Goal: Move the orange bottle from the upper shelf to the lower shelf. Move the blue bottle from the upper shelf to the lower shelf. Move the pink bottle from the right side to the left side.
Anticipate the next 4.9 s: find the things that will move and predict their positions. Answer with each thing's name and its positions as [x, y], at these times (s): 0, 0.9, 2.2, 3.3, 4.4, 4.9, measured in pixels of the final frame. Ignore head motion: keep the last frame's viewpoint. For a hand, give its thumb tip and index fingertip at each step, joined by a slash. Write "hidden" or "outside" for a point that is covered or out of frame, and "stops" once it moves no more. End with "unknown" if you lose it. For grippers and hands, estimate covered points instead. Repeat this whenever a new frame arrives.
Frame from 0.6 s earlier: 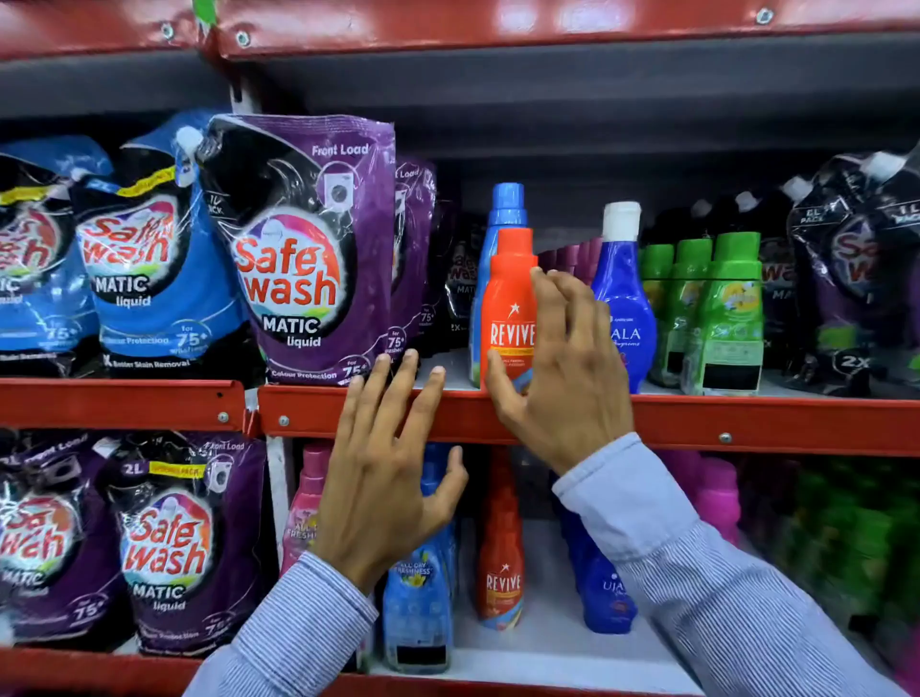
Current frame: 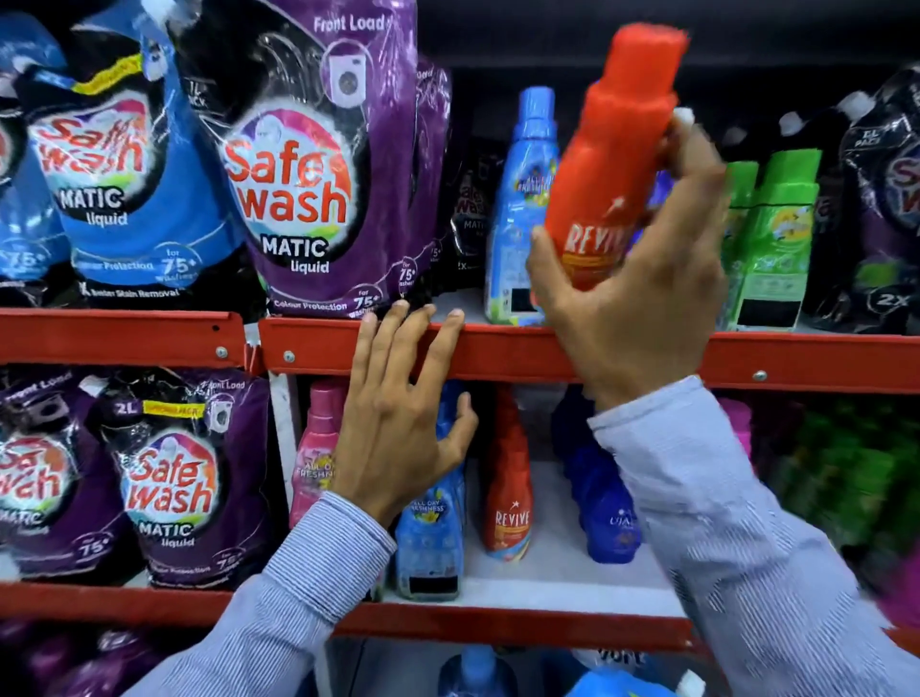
orange Revive bottle: [611, 170] [515, 531] [521, 542] stops
dark blue Ujala bottle: [661, 194] [661, 194] [664, 226] [657, 516] [640, 536] [640, 536]
left hand: [459, 387]/[445, 309] [458, 384]/[439, 310] [577, 392]/[561, 306] [570, 382]/[551, 312] [732, 673]/[724, 572] outside/[718, 613]
right hand: [548, 223]/[680, 132] [487, 559]/[540, 513] [603, 273]/[708, 180] [614, 552]/[676, 490] [761, 605]/[803, 547] [889, 570]/outside

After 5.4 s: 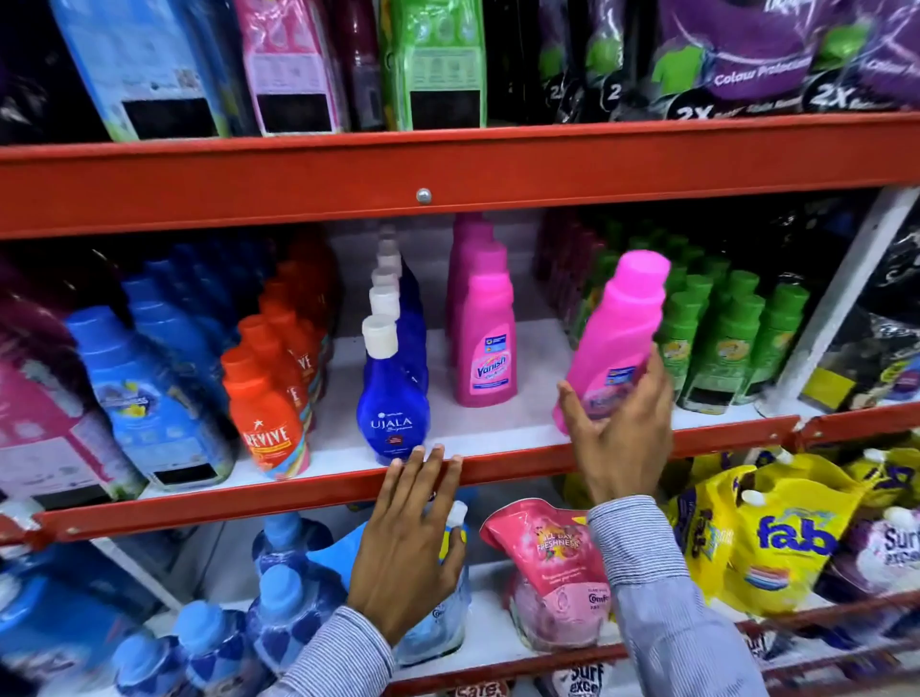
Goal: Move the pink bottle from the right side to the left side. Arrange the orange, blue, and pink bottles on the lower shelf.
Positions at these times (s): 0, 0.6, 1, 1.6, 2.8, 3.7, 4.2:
pink Vanish bottle: [614, 345] [506, 356] stops
left hand: [458, 534]/[451, 462] [450, 536]/[450, 464] [382, 520]/[374, 463] [215, 464]/[226, 420] [335, 458]/[332, 413] [363, 437]/[367, 404] [401, 446]/[404, 406]
right hand: [564, 384]/[654, 351] [468, 399]/[539, 357] [464, 411]/[492, 378] [277, 449]/[297, 408] [417, 447]/[427, 406] [428, 443]/[433, 393] [527, 433]/[510, 412]

